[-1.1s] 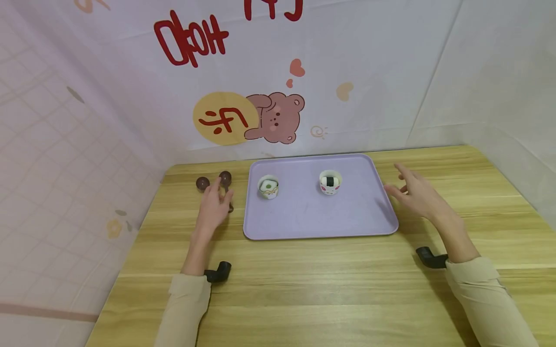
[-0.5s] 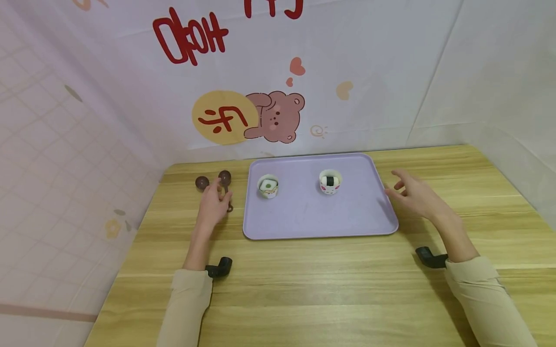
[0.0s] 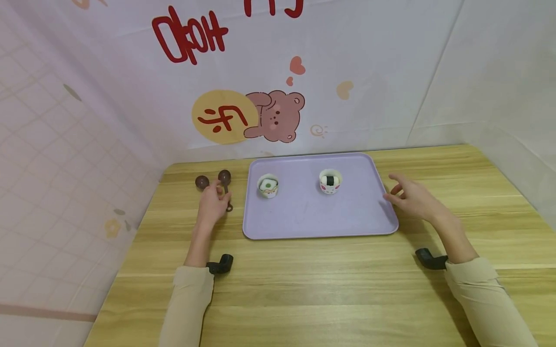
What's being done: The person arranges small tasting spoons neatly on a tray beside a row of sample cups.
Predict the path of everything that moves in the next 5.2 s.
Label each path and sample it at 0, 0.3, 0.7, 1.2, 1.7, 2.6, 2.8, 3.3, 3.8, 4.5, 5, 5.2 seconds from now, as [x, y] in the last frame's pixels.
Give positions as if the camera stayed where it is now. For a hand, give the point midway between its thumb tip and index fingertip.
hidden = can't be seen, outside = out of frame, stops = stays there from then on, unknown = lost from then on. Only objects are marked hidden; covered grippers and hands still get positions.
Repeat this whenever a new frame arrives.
brown plastic spoon: [226, 188] [226, 188] [226, 188] [228, 187] [229, 188] [228, 187] [228, 185] [229, 181] [232, 178] [237, 173] [241, 170] [242, 170]
left hand: [223, 188] [225, 189] [226, 192] [228, 192] [229, 192] [229, 191] [229, 190] [230, 186] [233, 183] [239, 179] [244, 176] [245, 176]
right hand: [389, 186] [388, 190] [387, 195] [390, 199] stops

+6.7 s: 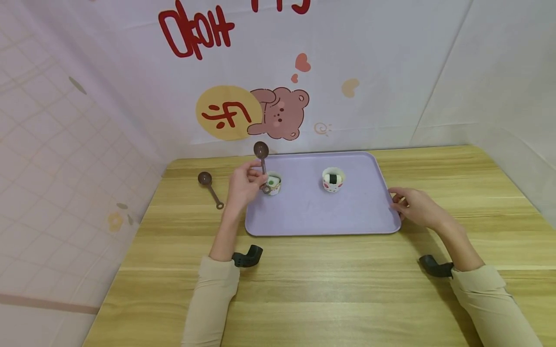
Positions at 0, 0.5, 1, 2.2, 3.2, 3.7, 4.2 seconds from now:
brown plastic spoon: [263, 164] [269, 163] [275, 164] [288, 170] [297, 174] [300, 176] [303, 179]
left hand: [265, 170] [270, 169] [277, 170] [290, 175] [299, 179] [302, 181] [305, 184]

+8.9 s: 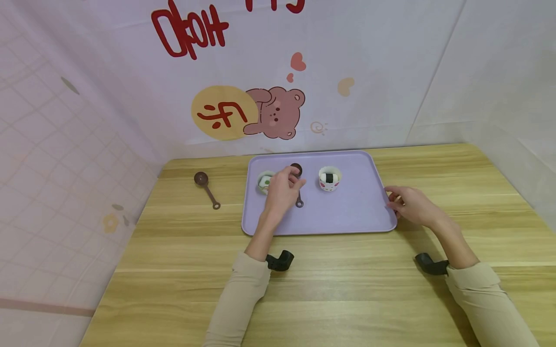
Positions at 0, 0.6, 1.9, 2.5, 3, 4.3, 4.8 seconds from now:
left hand: [303, 177] [298, 173] [276, 172] [264, 172] [255, 172] [232, 172] [224, 172]

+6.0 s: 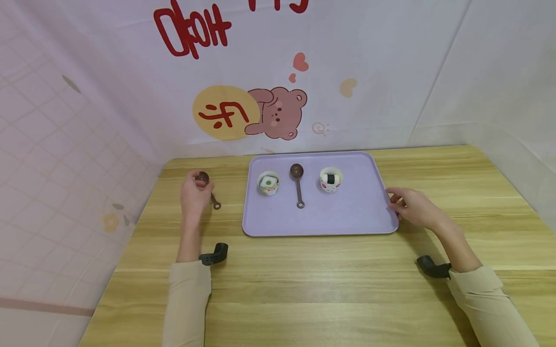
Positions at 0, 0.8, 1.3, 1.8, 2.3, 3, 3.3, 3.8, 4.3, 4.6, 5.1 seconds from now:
brown plastic spoon: [210, 192] [210, 192] [210, 192] [210, 192] [209, 188] [211, 188] [210, 189] [212, 185] [212, 178] [212, 176] [217, 171]
left hand: [204, 178] [203, 188] [205, 191] [207, 192] [207, 193] [210, 193] [211, 194] [211, 189] [212, 184] [213, 182] [218, 179]

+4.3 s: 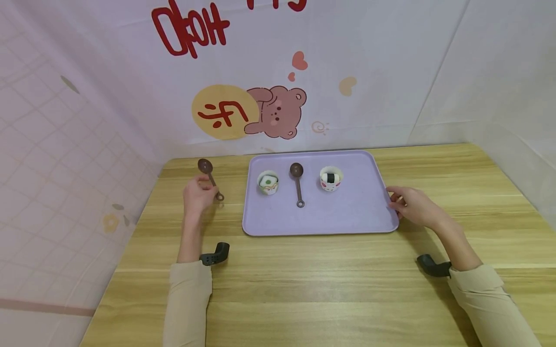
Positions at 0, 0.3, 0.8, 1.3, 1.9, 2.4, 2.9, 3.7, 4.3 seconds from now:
brown plastic spoon: [211, 177] [212, 175] [216, 171] [223, 169] [232, 168] [238, 168] [243, 167] [254, 165] [266, 164]
left hand: [212, 184] [213, 182] [218, 178] [225, 176] [234, 175] [240, 175] [246, 175] [256, 172] [269, 172]

